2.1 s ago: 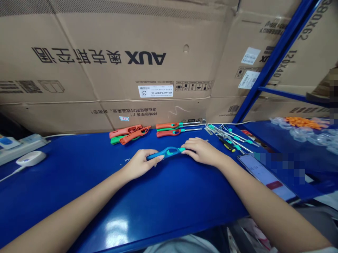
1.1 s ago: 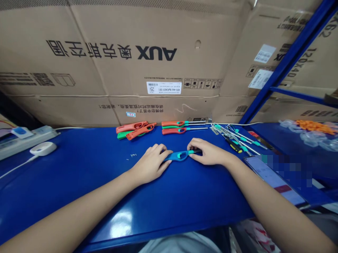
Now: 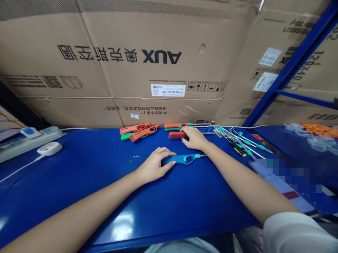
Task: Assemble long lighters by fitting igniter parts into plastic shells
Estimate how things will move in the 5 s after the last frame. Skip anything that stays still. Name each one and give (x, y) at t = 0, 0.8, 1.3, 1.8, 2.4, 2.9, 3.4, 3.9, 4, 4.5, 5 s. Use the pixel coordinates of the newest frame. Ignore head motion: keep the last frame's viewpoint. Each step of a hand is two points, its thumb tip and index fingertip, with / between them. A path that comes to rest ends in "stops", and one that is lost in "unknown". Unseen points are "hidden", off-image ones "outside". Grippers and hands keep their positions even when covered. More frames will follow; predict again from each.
blue long lighter: (184, 160) (185, 160) (186, 160) (186, 160) (185, 160) (186, 160) (186, 160) (185, 160) (186, 160) (186, 162) (204, 158)
red long lighter: (179, 135) (181, 137) (181, 137) (181, 137) (181, 137) (181, 137) (181, 137) (180, 147) (180, 147) (179, 158) (170, 159)
orange long lighter: (175, 125) (175, 126) (174, 128) (178, 135) stops
black and yellow screwdriver: (238, 150) (238, 150) (238, 150) (238, 150) (238, 150) (238, 150) (238, 150) (233, 144) (232, 142) (213, 125) (154, 149)
left hand: (175, 162)/(178, 156) (176, 163)/(178, 157) (176, 163)/(179, 157) (176, 164)/(179, 157) (176, 164)/(178, 158) (176, 164)/(179, 158) (178, 167)/(182, 150) (176, 164)/(181, 154) (177, 163)/(182, 152) (179, 168)/(184, 156) (175, 173)/(183, 165)
right hand: (182, 139)/(179, 134) (179, 128)/(179, 124) (180, 131)/(177, 125) (181, 130)/(179, 129) (183, 134)/(183, 128) (184, 128)/(181, 126) (183, 129)/(179, 127) (228, 147)/(226, 139) (234, 151)/(231, 143) (212, 128)/(213, 125) (161, 145)/(158, 146)

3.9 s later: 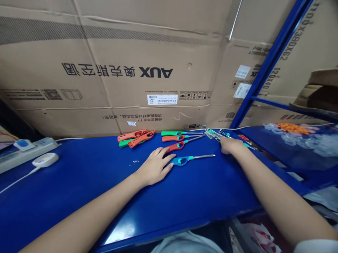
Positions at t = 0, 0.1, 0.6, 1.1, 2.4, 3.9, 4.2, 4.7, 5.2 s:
blue long lighter: (181, 161) (182, 161) (181, 163) (197, 158) (179, 164) stops
red long lighter: (176, 146) (176, 147) (179, 155) stops
black and yellow screwdriver: (221, 143) (221, 142) (202, 128) (152, 151) (156, 147) (160, 143) (181, 132) (184, 138) (184, 139)
small silver screw: hidden hidden hidden hidden (139, 153) (138, 151) (159, 152) (167, 156) (168, 159)
left hand: (173, 165)/(177, 156) (174, 164)/(178, 154) (176, 167)/(180, 157) (173, 173)/(180, 165) (140, 156)/(140, 155) (140, 151)/(139, 152) (162, 151)/(158, 151) (170, 159)/(168, 152) (171, 162)/(170, 154)
right hand: (218, 147)/(216, 140) (224, 150)/(221, 143) (202, 130)/(203, 128) (158, 148)/(156, 149) (163, 143)/(163, 145) (167, 137)/(167, 139) (186, 122)/(184, 128) (187, 131)/(188, 132) (188, 132)/(188, 132)

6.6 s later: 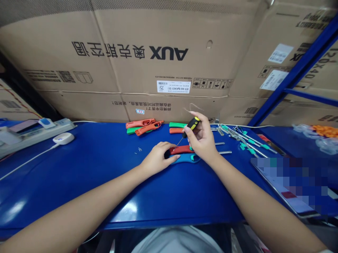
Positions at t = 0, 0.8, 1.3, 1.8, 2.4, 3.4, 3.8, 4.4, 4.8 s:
black and yellow screwdriver: (189, 129) (185, 133) (183, 134) (182, 134) (176, 130) (182, 134) (180, 137) (178, 133) (181, 136)
left hand: (179, 157)/(178, 149) (173, 154)/(177, 149) (169, 156)/(177, 149) (174, 156)/(177, 150) stops
right hand: (186, 129)/(190, 114) (181, 135)/(183, 119) (179, 138)/(181, 121) (179, 138)/(178, 122) (172, 131)/(170, 119) (174, 129)/(173, 119) (175, 130)/(171, 124) (174, 131)/(174, 124) (175, 134)/(175, 127)

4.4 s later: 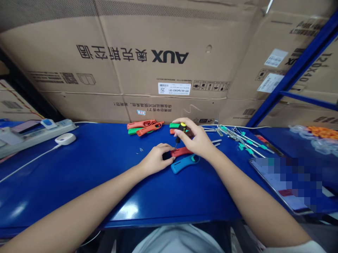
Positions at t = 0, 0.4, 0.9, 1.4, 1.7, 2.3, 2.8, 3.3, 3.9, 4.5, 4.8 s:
black and yellow screwdriver: (180, 134) (182, 136) (183, 138) (185, 139) (185, 140) (186, 138) (184, 138) (177, 132) (179, 134) stops
right hand: (176, 131)/(175, 125) (176, 134)/(176, 128) (184, 127)/(179, 125) (183, 130)/(183, 134) (185, 129)/(186, 134) (186, 128)/(187, 132) (184, 128)/(184, 132) (172, 134)/(170, 122) (173, 132)/(173, 123) (176, 129)/(171, 124) (178, 131)/(170, 118)

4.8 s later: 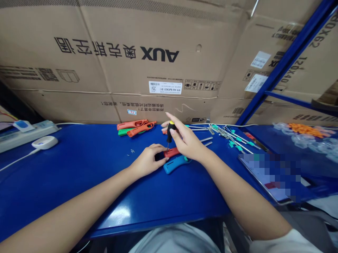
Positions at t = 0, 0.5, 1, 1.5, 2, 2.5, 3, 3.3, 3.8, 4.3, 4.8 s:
blue long lighter: (180, 161) (180, 161) (180, 161) (180, 161) (180, 161) (180, 161) (180, 161) (180, 161) (180, 161) (180, 161) (180, 170)
red long lighter: (174, 153) (174, 152) (177, 150) (176, 151) (174, 154) (177, 131) (174, 123) stops
orange long lighter: (165, 131) (165, 131) (165, 131) (165, 131) (165, 131) (165, 131) (165, 131) (183, 129) (180, 128) (176, 130) (176, 130)
black and yellow screwdriver: (170, 134) (172, 134) (173, 133) (172, 135) (171, 137) (205, 128) (203, 132) (203, 133) (204, 133) (195, 127) (156, 144)
left hand: (168, 158)/(170, 152) (168, 158)/(170, 151) (168, 158)/(171, 150) (167, 158)/(170, 150) (169, 158)/(170, 153) (168, 134)/(169, 129) (168, 125)/(169, 124) (177, 132)/(180, 127) (178, 131)/(181, 130) (183, 162)/(183, 149) (180, 177)/(182, 163)
right hand: (169, 131)/(161, 118) (166, 133)/(162, 123) (171, 130)/(165, 120) (167, 131)/(162, 126) (167, 132)/(163, 124) (206, 123)/(210, 125) (204, 128)/(209, 130) (205, 129)/(208, 130) (206, 130)/(208, 129) (200, 125)/(203, 123) (157, 144)/(158, 138)

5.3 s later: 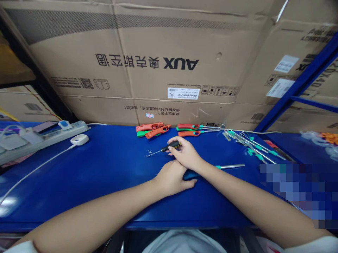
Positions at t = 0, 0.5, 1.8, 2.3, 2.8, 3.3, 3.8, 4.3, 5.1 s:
blue long lighter: (193, 174) (205, 170) (208, 166) (208, 166) (208, 166) (205, 167) stops
black and yellow screwdriver: (166, 148) (189, 136) (208, 138) (209, 138) (211, 141) (206, 145) (205, 146) stops
small silver screw: (146, 156) (166, 147) (192, 155) (191, 155) (196, 163) (199, 162) hidden hidden hidden
left hand: (194, 181)/(195, 167) (195, 178)/(196, 167) (196, 159)/(194, 159) (195, 158)/(194, 159) (198, 171)/(196, 164) (193, 176)/(198, 166) stops
right hand: (168, 149)/(168, 143) (193, 131)/(198, 125) (213, 129)/(213, 123) (213, 128)/(214, 124) (211, 136)/(213, 122) (202, 145)/(203, 130) (200, 148)/(201, 132) (198, 148)/(199, 133) (205, 143)/(198, 133)

